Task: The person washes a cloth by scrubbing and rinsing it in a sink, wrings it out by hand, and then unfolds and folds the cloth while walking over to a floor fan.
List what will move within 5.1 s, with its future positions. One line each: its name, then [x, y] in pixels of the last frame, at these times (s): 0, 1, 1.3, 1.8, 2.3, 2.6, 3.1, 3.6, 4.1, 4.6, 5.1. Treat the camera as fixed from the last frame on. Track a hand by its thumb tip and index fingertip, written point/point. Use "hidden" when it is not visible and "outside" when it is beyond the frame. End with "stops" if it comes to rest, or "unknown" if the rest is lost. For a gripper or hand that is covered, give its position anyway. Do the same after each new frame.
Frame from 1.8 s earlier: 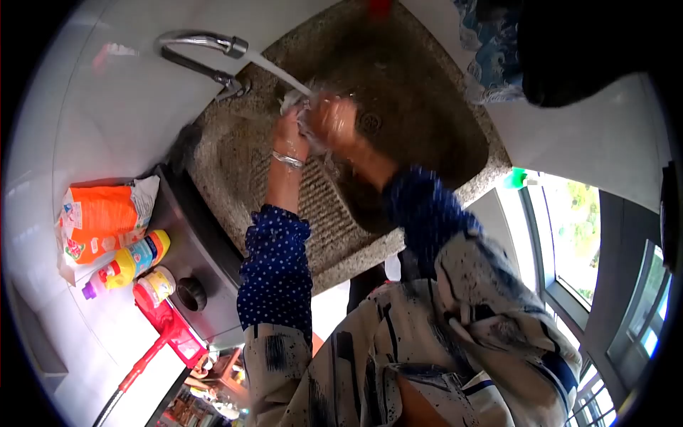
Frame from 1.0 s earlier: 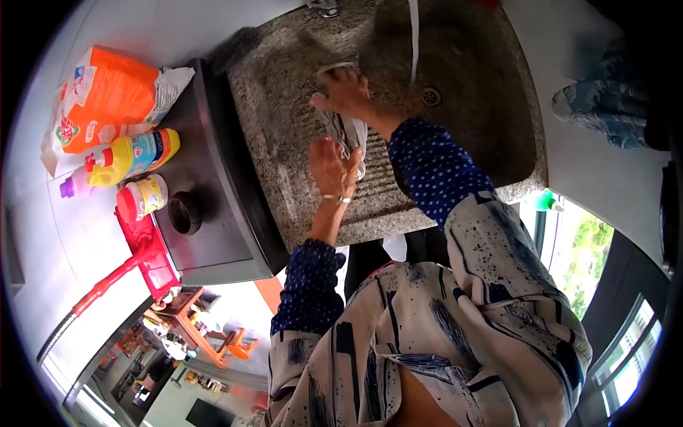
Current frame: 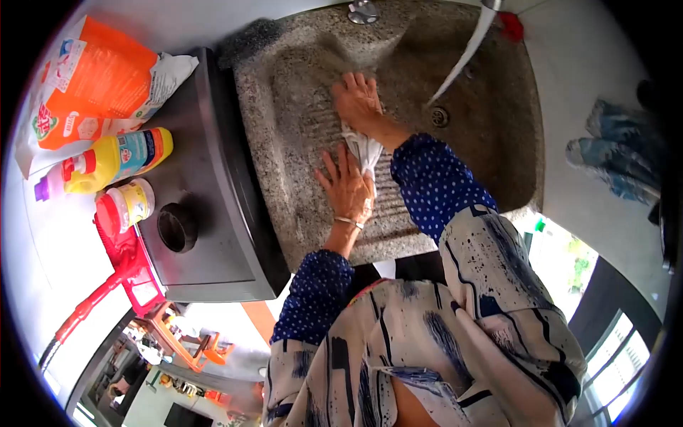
white cloth: [363, 145] [353, 147] [358, 139] [336, 152] [335, 159] [339, 144] [342, 144] [338, 148] [336, 146] [340, 144] [346, 124]
left hand: [368, 173]/[349, 151] [369, 171]/[351, 148] [354, 168]/[348, 148] [359, 185]/[328, 163] [352, 177]/[324, 155] [352, 177]/[331, 153] [354, 176]/[327, 151] [352, 174]/[328, 151] [353, 173]/[330, 151] [354, 174]/[331, 154] [350, 168]/[330, 147]
right hand: [345, 105]/[346, 101] [355, 141]/[363, 141] [331, 99]/[339, 101] [323, 127]/[328, 110] [327, 143]/[333, 139] [312, 116]/[317, 110] [316, 111]/[322, 108] [325, 116]/[328, 111] [329, 135]/[338, 134] [331, 149]/[336, 144] [387, 99]/[388, 95]

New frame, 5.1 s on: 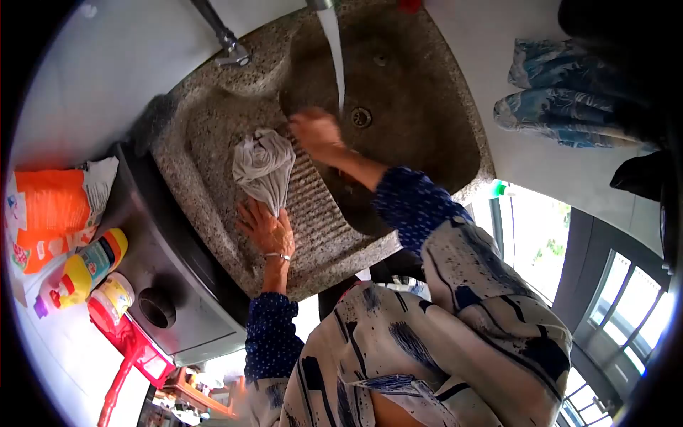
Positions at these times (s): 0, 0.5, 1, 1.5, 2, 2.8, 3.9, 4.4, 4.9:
white cloth: [264, 165] [265, 163] [264, 164] [265, 164] [266, 162] [327, 132] [257, 200] [263, 202] [285, 211]
round metal drain plug: [380, 60] [369, 88] [358, 116] stops
left hand: [281, 206]/[257, 193] [283, 204]/[258, 191] [282, 205]/[257, 191] [281, 206]/[256, 189] [273, 193]/[256, 185] [327, 142]/[322, 129] [294, 216]/[264, 204] [279, 209]/[265, 203] [278, 195]/[265, 193]
right hand: [295, 126]/[296, 120] [378, 58]/[378, 50] [362, 112]/[358, 101] [358, 115]/[358, 114] [358, 153]/[357, 150] [331, 102]/[321, 105] [258, 208]/[257, 202] [261, 197]/[260, 192] [273, 194]/[277, 190]

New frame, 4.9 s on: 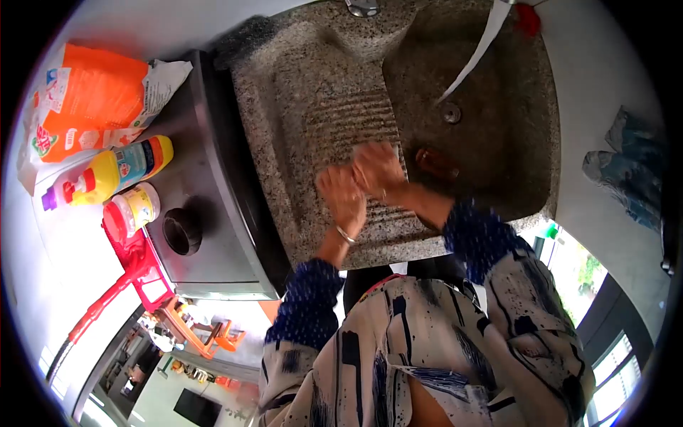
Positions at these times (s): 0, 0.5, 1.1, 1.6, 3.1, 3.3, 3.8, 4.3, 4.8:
white cloth: [357, 176] [361, 167] [356, 128] [360, 138] [361, 177] [358, 136] [356, 127] [365, 148] [467, 87]
left hand: [355, 157]/[343, 151] [351, 138]/[344, 135] [345, 110]/[331, 97] [346, 117]/[338, 118] [348, 147]/[345, 147] [349, 113]/[341, 107] [346, 111]/[337, 107] [362, 145]/[346, 140] [455, 63]/[446, 58]
right hand: [351, 154]/[357, 151] [351, 135]/[354, 131] [346, 105]/[350, 100] [350, 117]/[353, 112] [361, 143]/[363, 144] [350, 116]/[354, 115] [355, 107]/[360, 107] [373, 132]/[381, 122] [467, 129]/[463, 129]

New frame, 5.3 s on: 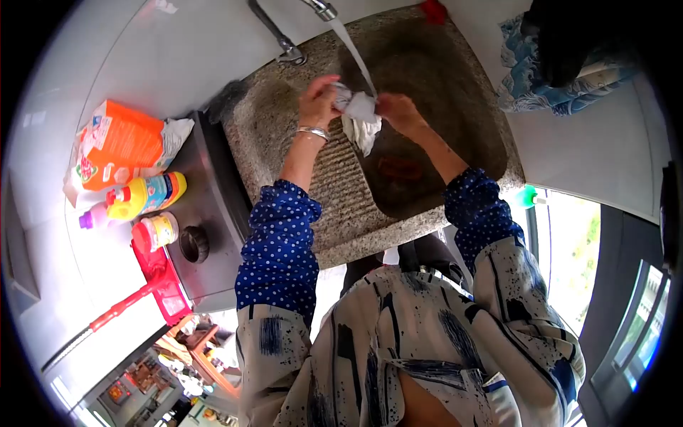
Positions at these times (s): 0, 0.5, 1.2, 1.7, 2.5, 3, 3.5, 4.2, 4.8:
white cloth: [359, 115] [373, 100] [374, 110] [358, 116] [359, 102] [374, 77] [387, 76] [367, 108] [359, 124]
left hand: [337, 89]/[339, 79] [318, 109]/[309, 108] [368, 65]/[369, 59] [342, 84]/[345, 74] [317, 104]/[309, 103] [340, 98]/[330, 95] [382, 111]/[368, 94] [372, 92]/[356, 65] [351, 111]/[364, 107]
right hand: [375, 110]/[372, 104] [389, 64]/[394, 66] [408, 116]/[395, 115] [390, 77]/[370, 77] [359, 36]/[365, 34] [372, 19]/[385, 24] [384, 27]/[400, 15] [359, 102]/[352, 57] [350, 129]/[357, 117]

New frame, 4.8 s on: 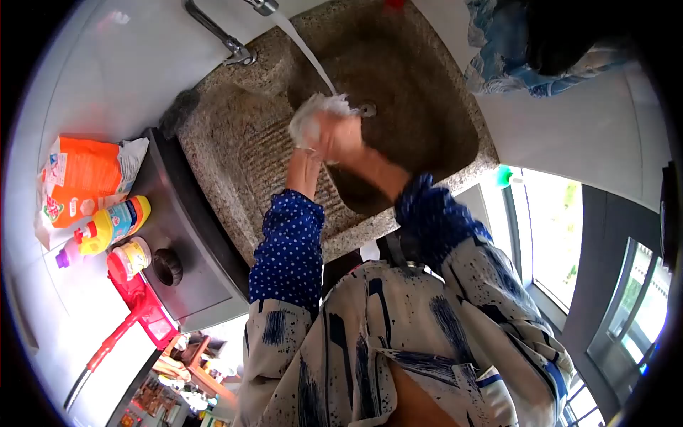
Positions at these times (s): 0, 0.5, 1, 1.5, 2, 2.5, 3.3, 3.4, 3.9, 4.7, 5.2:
white cloth: [316, 117] [328, 107] [317, 112] [318, 86] [299, 154] [294, 173] [266, 146] [292, 147] [308, 153] [343, 120] [327, 153]
left hand: [307, 104]/[321, 98] [311, 106]/[321, 102] [296, 96]/[325, 89] [289, 83]/[318, 79] [287, 152]/[309, 144] [282, 175]/[306, 161] [250, 148]/[287, 131] [267, 151]/[310, 136] [303, 172]/[340, 156] [368, 135]/[358, 135] [298, 166]/[343, 154]
right hand: [307, 124]/[313, 111] [312, 76]/[321, 71] [324, 110]/[313, 104] [315, 63]/[317, 55] [234, 82]/[242, 65] [224, 60]/[242, 53] [313, 113]/[299, 134] [324, 119]/[293, 141] [290, 142]/[284, 136] [322, 120]/[335, 112] [353, 92]/[314, 100]

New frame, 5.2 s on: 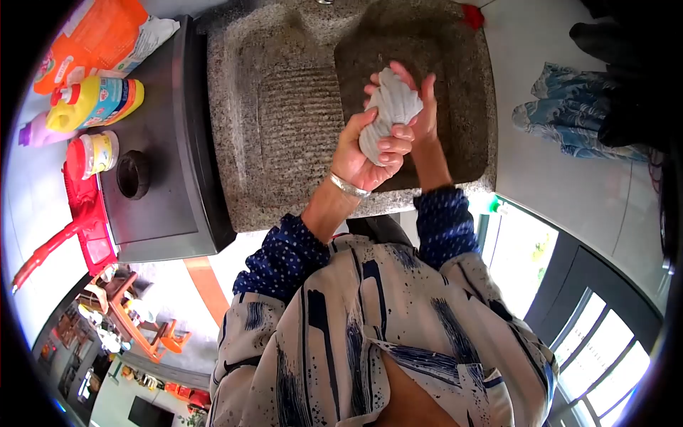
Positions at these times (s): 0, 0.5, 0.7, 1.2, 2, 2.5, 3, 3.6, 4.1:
white cloth: [388, 113] [389, 135] [383, 132] [386, 120] [356, 131] [400, 204] [392, 143] [380, 121] [366, 119]
left hand: [370, 109]/[416, 120] [373, 120]/[406, 134] [402, 133]/[401, 138] [401, 130]/[386, 123] [312, 124]/[369, 129] [359, 192]/[424, 189] [420, 149]/[409, 152] [400, 129]/[386, 128] [380, 145]/[353, 112]
right hand: [430, 75]/[387, 63] [396, 84]/[380, 92] [366, 93]/[368, 101] [373, 96]/[379, 96] [321, 181]/[324, 165] [481, 143]/[399, 83] [354, 98]/[352, 95] [368, 81]/[372, 86] [370, 65]/[368, 73]

